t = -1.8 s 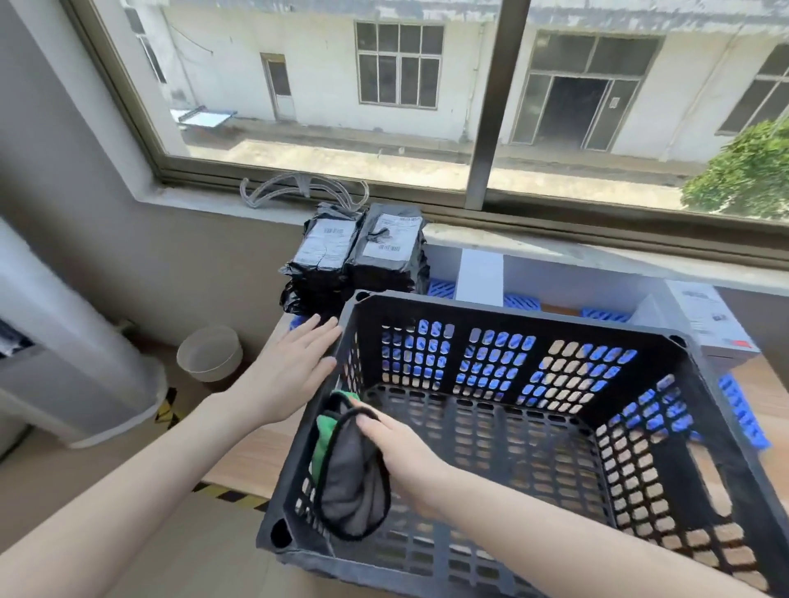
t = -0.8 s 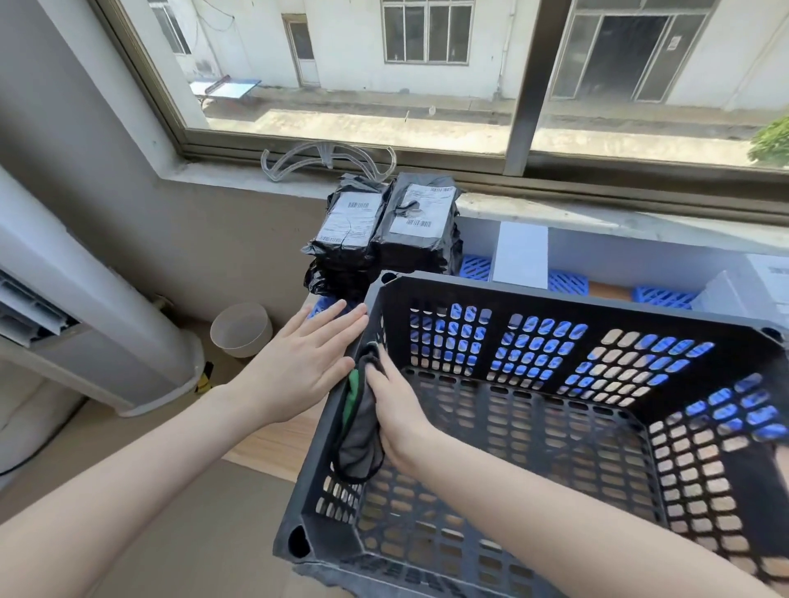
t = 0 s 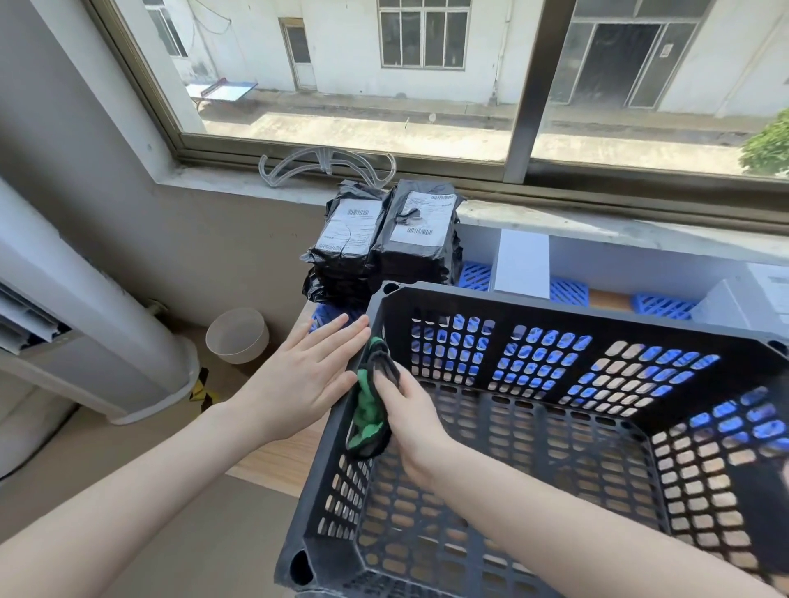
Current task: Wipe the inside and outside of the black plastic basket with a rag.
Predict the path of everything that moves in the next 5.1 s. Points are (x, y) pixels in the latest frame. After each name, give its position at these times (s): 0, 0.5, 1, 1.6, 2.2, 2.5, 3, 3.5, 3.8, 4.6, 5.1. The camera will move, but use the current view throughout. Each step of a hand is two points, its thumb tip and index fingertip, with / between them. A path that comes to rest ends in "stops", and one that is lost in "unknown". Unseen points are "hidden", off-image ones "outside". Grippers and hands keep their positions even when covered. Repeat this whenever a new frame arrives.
green and grey rag: (371, 401) (389, 328) (392, 347) (391, 347) (387, 392) (388, 378) (383, 382) (354, 461) (373, 368) (343, 520) (339, 519)
black plastic basket: (524, 450) (524, 447) (513, 450) (509, 433) (523, 438) (518, 427) (529, 432) (542, 442) (550, 457) (564, 482) (551, 452)
left hand: (354, 367)/(368, 328) (354, 369)/(366, 331) (357, 371)/(366, 331) (358, 380)/(362, 339) (350, 416)/(355, 372) (346, 416)/(355, 370) (344, 421)/(353, 371) (325, 457)/(336, 404) (349, 518)/(324, 445) outside/(312, 487) outside/(311, 482)
right hand: (373, 371)/(368, 358) (403, 307)/(405, 302) (393, 319)/(397, 313) (394, 319)/(400, 317) (394, 362)/(402, 360) (394, 352)/(401, 352) (388, 363)/(393, 356) (351, 473)/(352, 447) (373, 359)/(380, 348) (338, 553)/(331, 528) (333, 544)/(329, 524)

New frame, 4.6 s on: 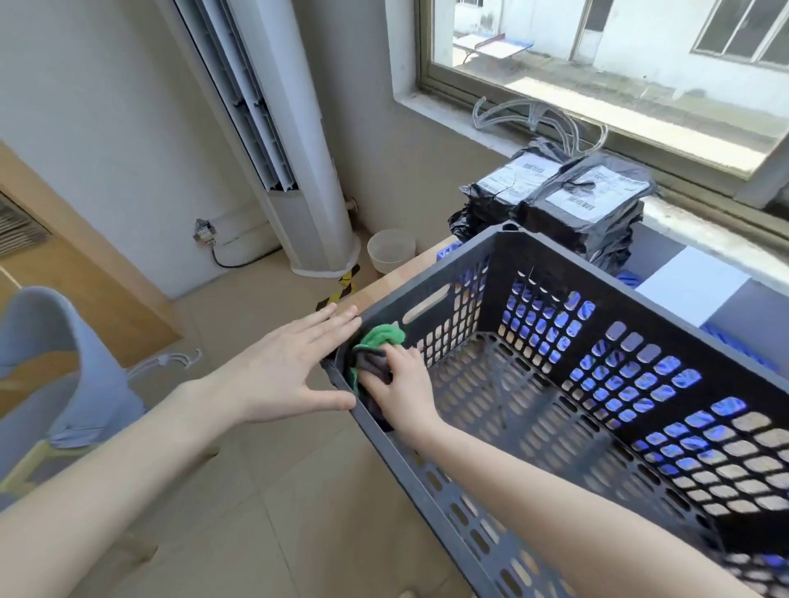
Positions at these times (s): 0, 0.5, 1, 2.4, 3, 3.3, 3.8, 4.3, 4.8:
green and grey rag: (374, 358) (370, 348) (379, 382) (434, 299) (452, 317) (462, 316) (484, 266) (481, 283) (474, 330)
black plastic basket: (549, 432) (558, 411) (547, 395) (568, 410) (560, 408) (557, 403) (554, 408) (555, 407) (545, 399)
left hand: (360, 399)/(364, 310) (368, 398)/(366, 309) (382, 361)/(382, 297) (415, 353)/(414, 282) (399, 349)/(420, 283) (394, 348)/(417, 283) (396, 315)/(424, 273) (413, 320)/(439, 272) (414, 330)/(432, 291)
right hand: (358, 368)/(364, 361) (357, 357)/(363, 347) (375, 400)/(376, 384) (424, 321)/(431, 302) (450, 325)/(452, 316) (453, 324)/(456, 317) (472, 275)/(480, 265) (472, 293)/(478, 280) (485, 352)/(481, 335)

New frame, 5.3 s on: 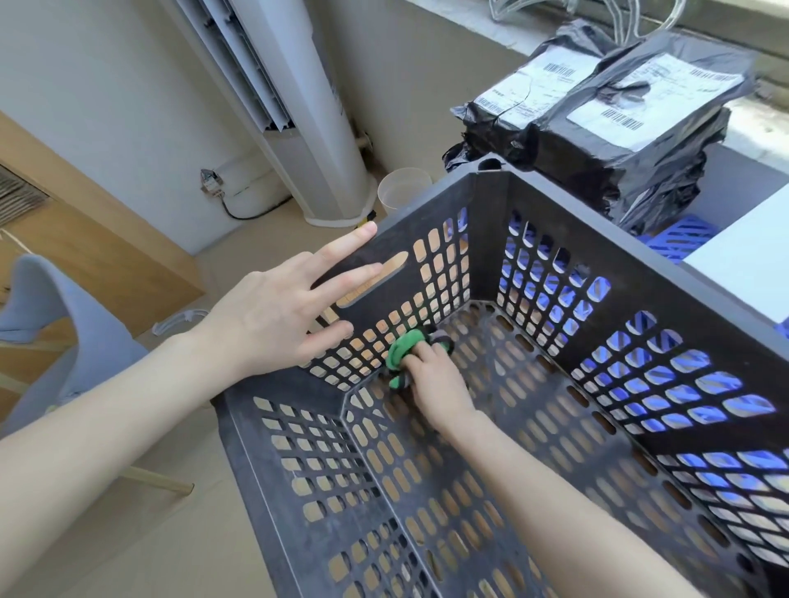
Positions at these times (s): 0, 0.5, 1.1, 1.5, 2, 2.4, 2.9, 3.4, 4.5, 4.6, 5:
green and grey rag: (409, 354) (399, 382) (463, 319) (411, 366) (360, 420) (416, 505) (396, 393) (392, 404) (468, 430) (464, 388) (480, 324)
black plastic basket: (524, 413) (526, 423) (512, 437) (507, 435) (509, 450) (508, 462) (516, 457) (502, 448) (516, 496) (518, 486) (514, 435)
left hand: (352, 321)/(378, 265) (349, 318)/(377, 262) (335, 349)/(356, 278) (330, 334)/(354, 278) (327, 335)/(353, 279) (326, 340)/(355, 277) (332, 337)/(356, 280) (330, 335)/(355, 276) (343, 349)/(374, 274) (360, 339)/(390, 268) (419, 284)/(445, 224)
right hand: (418, 372)/(408, 364) (436, 399)/(419, 390) (465, 356)/(467, 342) (411, 392)/(406, 372) (384, 440)/(364, 427) (449, 525)/(422, 517) (428, 392)/(414, 373) (422, 446)/(392, 407) (509, 427)/(477, 386) (507, 396)/(479, 356) (488, 355)/(468, 321)

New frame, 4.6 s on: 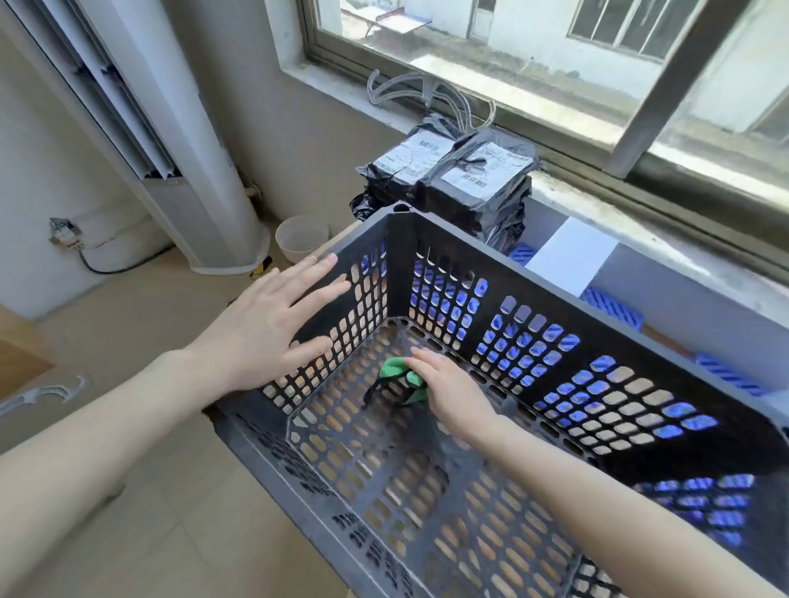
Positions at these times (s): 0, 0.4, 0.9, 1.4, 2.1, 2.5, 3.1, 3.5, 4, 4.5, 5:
green and grey rag: (399, 381) (400, 334) (441, 362) (495, 402) (569, 459) (409, 415) (538, 460) (488, 447) (442, 404) (518, 454) (552, 522)
black plastic basket: (459, 419) (448, 391) (454, 402) (466, 410) (466, 430) (464, 424) (456, 418) (424, 383) (422, 383) (454, 395) (447, 388)
left hand: (329, 338)/(343, 282) (365, 294)/(376, 250) (382, 285)/(387, 244) (455, 301)/(489, 259) (457, 306)/(494, 259) (452, 307)/(493, 260) (450, 293)/(493, 260) (451, 294)/(508, 273) (487, 332)/(556, 318) (552, 380)/(632, 383) (560, 367)/(624, 381)
right hand: (433, 380)/(407, 354) (410, 357)/(390, 332) (454, 392)/(447, 399) (504, 441)/(498, 450) (546, 483)/(560, 451) (388, 441)/(383, 402) (521, 491)/(536, 448) (454, 455)/(477, 425) (419, 426)/(426, 395) (490, 469)/(507, 440) (527, 551)/(561, 527)

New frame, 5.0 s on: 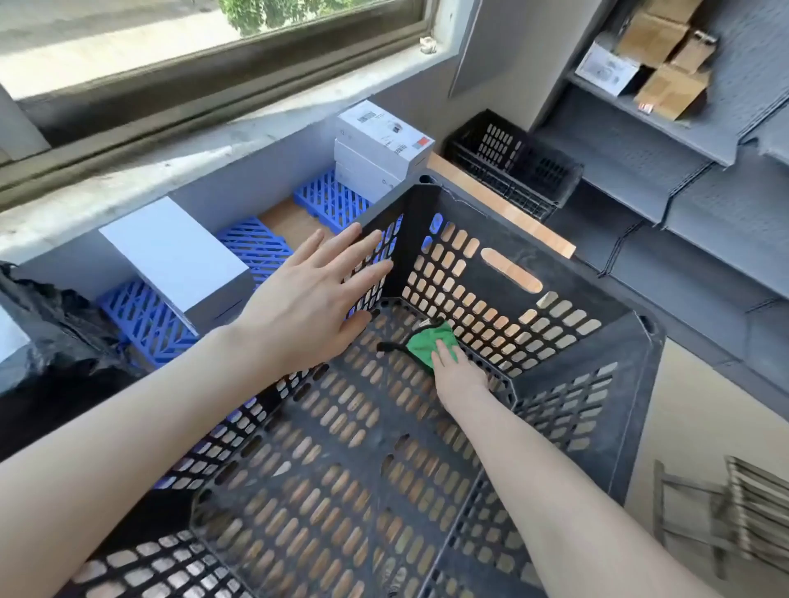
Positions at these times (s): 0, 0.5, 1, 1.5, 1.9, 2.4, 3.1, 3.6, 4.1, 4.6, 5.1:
green and grey rag: (432, 348) (420, 405) (370, 447) (488, 377) (503, 419) (532, 386) (516, 473) (557, 355) (557, 378) (539, 447) (577, 439)
black plastic basket: (370, 438) (357, 459) (351, 466) (358, 455) (357, 459) (360, 458) (357, 481) (363, 463) (380, 435) stops
left hand: (366, 310)/(381, 261) (375, 315)/(389, 267) (364, 318)/(387, 265) (366, 320)/(380, 264) (370, 320)/(381, 267) (372, 325)/(384, 273) (338, 341)/(354, 273) (333, 330)/(348, 266) (356, 315)/(357, 251) (371, 313)/(366, 243) (371, 311)/(368, 241)
right hand: (454, 372)/(433, 342) (427, 445)/(404, 405) (401, 481)/(354, 445) (490, 402)/(479, 370) (533, 433)/(505, 427) (547, 412)/(536, 399) (552, 477)/(514, 493) (605, 346)/(585, 348) (583, 386)/(553, 403) (590, 448)/(548, 460) (643, 453)/(566, 466)

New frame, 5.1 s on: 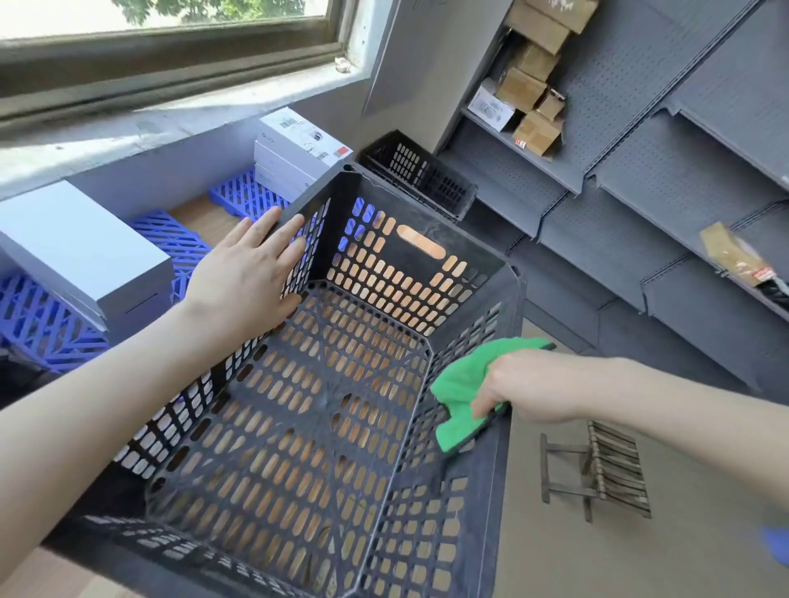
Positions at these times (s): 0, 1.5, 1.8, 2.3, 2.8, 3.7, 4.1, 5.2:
green and grey rag: (475, 388) (481, 393) (464, 478) (468, 390) (442, 445) (427, 417) (436, 396) (459, 339)
left hand: (304, 293)/(300, 231) (301, 301)/(297, 240) (303, 299)/(299, 238) (302, 300)/(296, 240) (305, 298)/(299, 238) (306, 300)/(300, 242) (306, 298)/(299, 237) (287, 301)/(294, 246)
right hand: (518, 390)/(467, 412) (493, 431)/(483, 427) (449, 553)/(455, 556) (427, 463)/(447, 444) (405, 532)/(414, 519) (417, 473)/(433, 442) unknown

